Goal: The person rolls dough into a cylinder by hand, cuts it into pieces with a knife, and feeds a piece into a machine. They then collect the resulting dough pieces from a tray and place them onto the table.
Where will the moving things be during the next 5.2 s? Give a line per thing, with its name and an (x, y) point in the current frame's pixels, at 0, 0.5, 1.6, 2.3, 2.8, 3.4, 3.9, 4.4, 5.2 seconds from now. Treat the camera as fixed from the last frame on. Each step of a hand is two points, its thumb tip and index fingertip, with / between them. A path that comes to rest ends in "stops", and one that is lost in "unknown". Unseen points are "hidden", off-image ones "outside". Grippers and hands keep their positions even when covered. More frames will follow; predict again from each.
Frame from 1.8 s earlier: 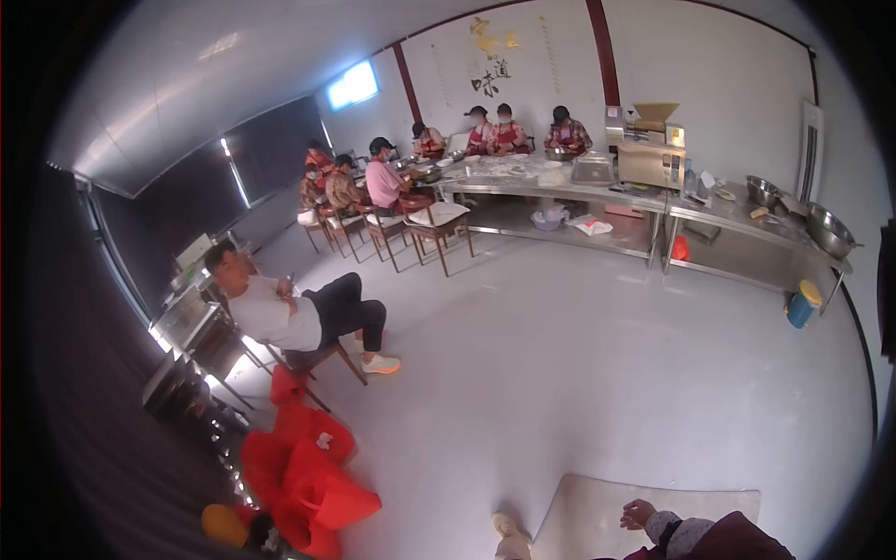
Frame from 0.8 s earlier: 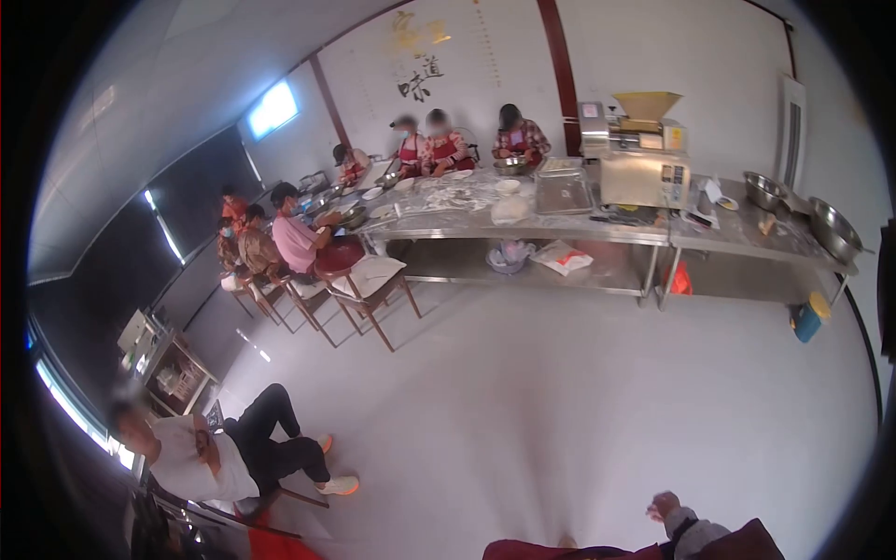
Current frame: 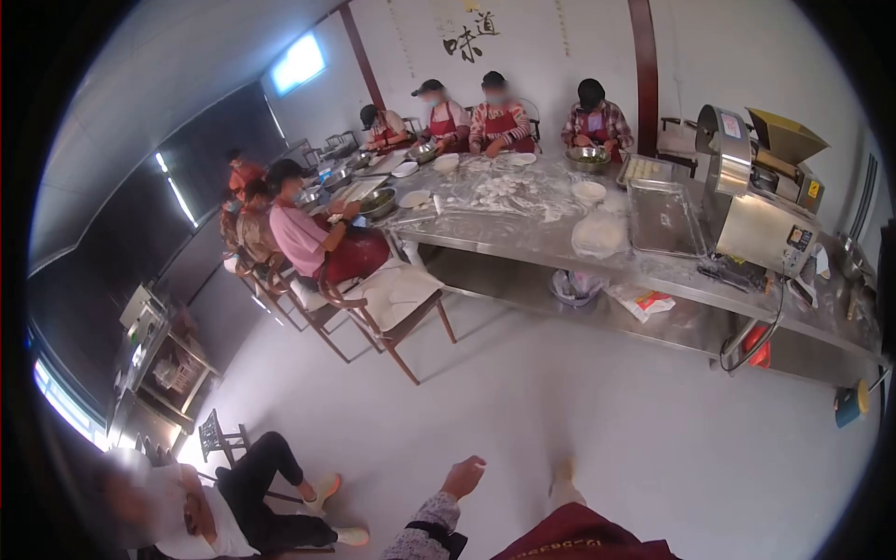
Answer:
round dough piece: hidden hidden (416, 207) (416, 207) (420, 201) (433, 199) (417, 213) (427, 224) (431, 219)
left hand: (483, 466)/(482, 463) (448, 475)/(450, 478) (424, 274)/(425, 276) (417, 214)/(411, 212) (430, 208)/(428, 199) (435, 205)/(440, 202) (420, 213)/(425, 210) (432, 222)/(433, 222) (435, 218)/(435, 219)
right hand: (661, 547)/(658, 549) (628, 357)/(628, 360) (531, 287)/(532, 290) (513, 245)/(517, 249) (467, 223)/(471, 228) (439, 201)/(444, 198) (435, 207)/(441, 204) (432, 207)/(434, 208) (443, 198)/(444, 200)

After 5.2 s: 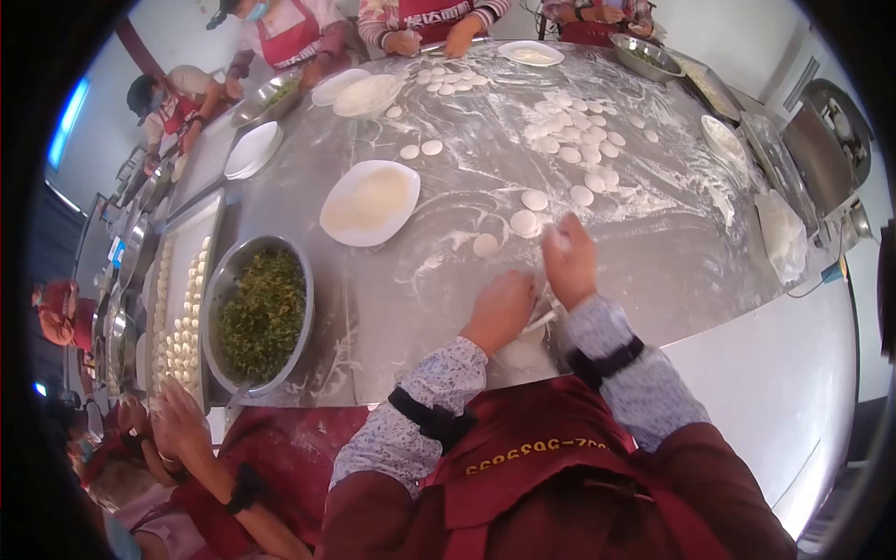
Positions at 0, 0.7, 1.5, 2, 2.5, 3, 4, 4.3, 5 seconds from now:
metal rolling pin with white knob: (524, 330) (513, 352) (517, 367) (513, 358) (496, 350) (474, 349) (489, 349) (508, 362) (496, 358)
round dough piece: (532, 311) (538, 325) (527, 328) (535, 328) (544, 327) (542, 319) (552, 315) (538, 325) (376, 201)
left hand: (529, 296)/(524, 294) (524, 313)/(521, 309) (521, 313)/(522, 307) (526, 311)/(526, 308) (536, 310)/(533, 302) (541, 307)/(538, 304) (538, 309)/(539, 307) (528, 318)/(525, 311) (455, 217)/(434, 177)
right hand: (554, 228)/(558, 233) (569, 259)/(577, 261) (586, 273)/(591, 276) (581, 277)/(586, 277) (571, 255)/(577, 258) (561, 243)/(566, 246) (568, 256)/(573, 256) (584, 282)/(589, 286) (579, 273)/(585, 282)

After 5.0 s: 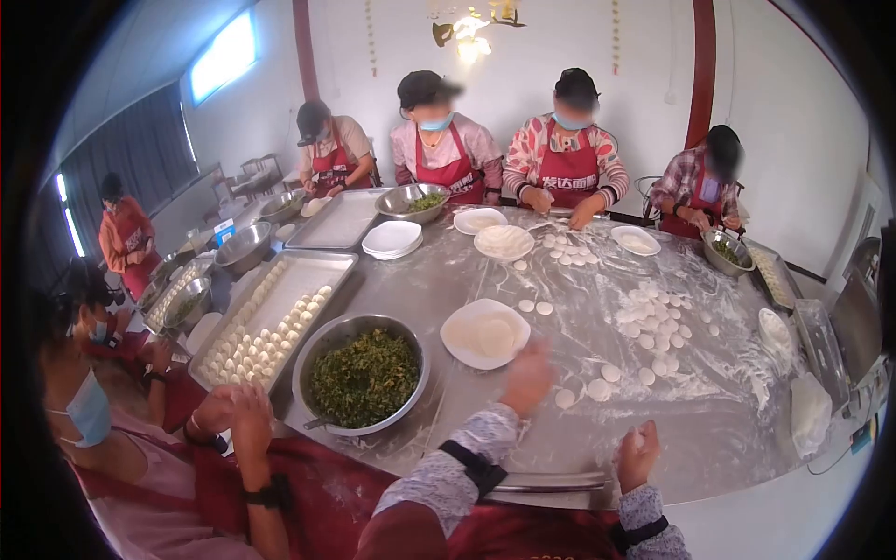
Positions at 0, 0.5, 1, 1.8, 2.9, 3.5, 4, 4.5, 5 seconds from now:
metal rolling pin with white knob: (543, 483) (548, 484) (545, 485) (557, 490) (559, 470) (560, 479) (561, 485) (558, 493) (554, 490)
round dough piece: (566, 399) (561, 403) (536, 440) (574, 470) (589, 463) (590, 461) (582, 464) stops
left hand: (553, 368)/(548, 334) (564, 427)/(575, 416) (542, 441)/(543, 432) (575, 455)/(573, 452) (596, 448)/(594, 443) (591, 447)/(589, 441) (584, 448)/(584, 443) (581, 447)/(579, 443) (579, 451)/(577, 449)
right hand: (629, 432)/(632, 439) (627, 434)/(630, 439) (629, 436)/(632, 444) (635, 437)/(637, 438) (621, 408)/(625, 409) (627, 418)/(631, 421) (632, 432)/(637, 431) (635, 441)/(638, 443) (632, 442)/(637, 441)

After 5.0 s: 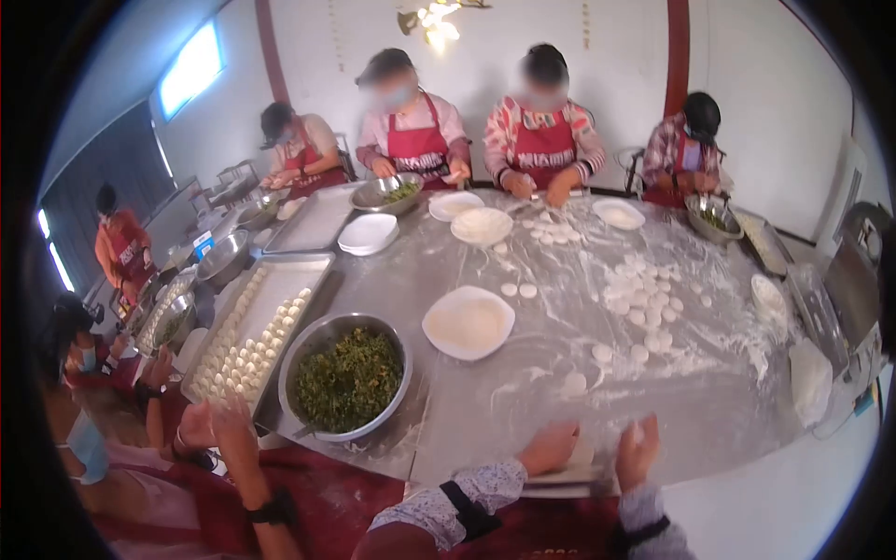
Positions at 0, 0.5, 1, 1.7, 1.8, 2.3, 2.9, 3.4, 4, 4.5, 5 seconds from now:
metal rolling pin with white knob: (552, 480) (552, 475) (542, 469) (543, 473) (551, 473) (540, 475) (561, 458) (561, 460) (552, 476) (569, 461) (571, 457)
round dough piece: (577, 451) (583, 454) (585, 453) (483, 328) stops
round dough piece: (574, 384) (574, 384) (574, 384) (574, 384) (574, 382) (540, 416) (577, 439) (581, 440) (578, 456) (585, 449) (586, 442)
left hand: (575, 437)/(572, 435) (581, 443)/(580, 439) (585, 438)/(583, 436) (557, 366)/(551, 332) (596, 389)/(602, 356) (544, 414)/(544, 408) (582, 435)/(574, 433) (586, 431)/(581, 425) (574, 446)/(571, 444) (583, 439)/(582, 436) (587, 433)/(585, 429)
right hand: (628, 425)/(634, 424) (626, 417)/(629, 418) (627, 405)/(631, 406) (626, 419)/(630, 422) (625, 419)/(629, 422) (627, 421)/(630, 428) (615, 393)/(620, 396) (618, 394)/(623, 393) (625, 419)/(630, 421) (620, 397)/(626, 395) (616, 386)/(622, 387)

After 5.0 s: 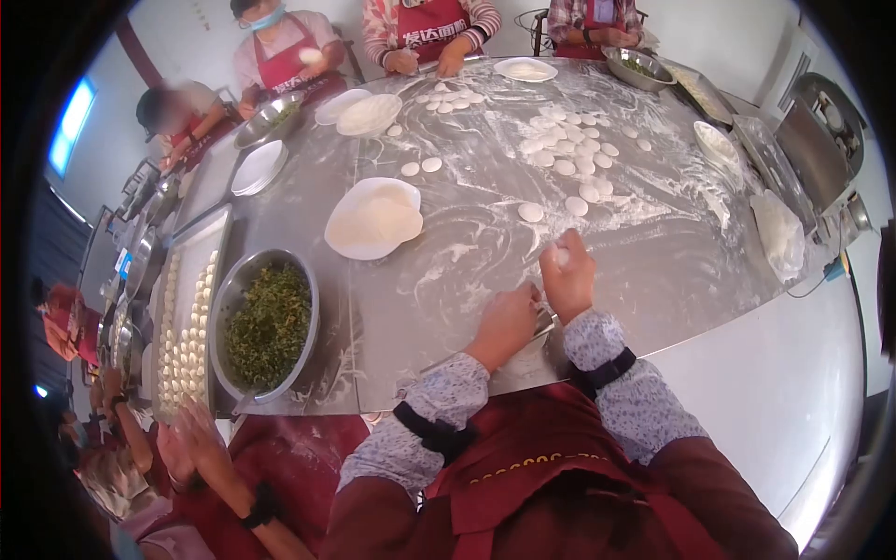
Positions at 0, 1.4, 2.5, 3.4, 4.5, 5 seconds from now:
metal rolling pin with white knob: (521, 343) (487, 348) (500, 379) (511, 371) (524, 344) (522, 339)
round dough piece: (538, 319) (540, 318) (516, 334) (380, 218) stops
round dough piece: (531, 211) (531, 211) (531, 211) (527, 282) (539, 325) (539, 323)
left hand: (534, 309)/(532, 305) (532, 311)/(531, 307) (508, 316)/(505, 306) (523, 271)/(527, 260) (532, 314)/(528, 315) (528, 308)/(522, 306)
right hand: (553, 248)/(561, 248) (552, 247)/(561, 251) (585, 297)/(589, 303) (576, 292)/(582, 296) (557, 252)/(566, 255) (550, 244)/(556, 245)

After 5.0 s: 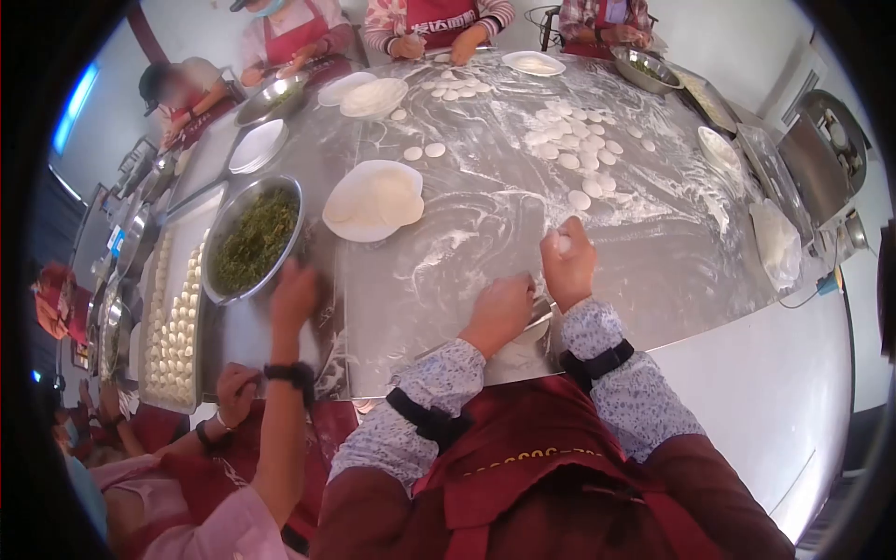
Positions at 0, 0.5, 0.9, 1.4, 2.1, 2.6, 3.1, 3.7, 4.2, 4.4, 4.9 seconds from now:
metal rolling pin with white knob: (521, 329) (514, 342) (520, 333) (514, 347) (513, 350) (514, 343) (519, 341) (494, 370) (498, 363) stops
round dough piece: (538, 314) (538, 315) (538, 309) (537, 324) (538, 324) (537, 321) (537, 322) (376, 190) (366, 175) stops
round dough piece: (434, 150) (434, 150) (434, 150) (434, 150) (434, 150) (434, 150) (434, 150) (434, 150) (438, 146) (444, 156) (475, 281)
left hand: (528, 298)/(522, 296) (530, 298)/(527, 295) (534, 293)/(529, 295) (531, 304)/(531, 299) (528, 310)/(528, 310) (523, 306)/(525, 303) (528, 310)/(530, 302) (374, 199)/(356, 184) (448, 162)/(446, 142) (452, 170)/(452, 160) (481, 265)/(474, 262)
right hand: (554, 234)/(560, 235) (561, 245)/(567, 247) (557, 237)/(564, 242) (570, 255)/(577, 257) (571, 258)/(577, 260) (565, 248)/(572, 250) (567, 253)/(571, 256) (583, 288)/(588, 294) (577, 291)/(585, 297) (576, 289)/(585, 292) (575, 282)/(582, 288)

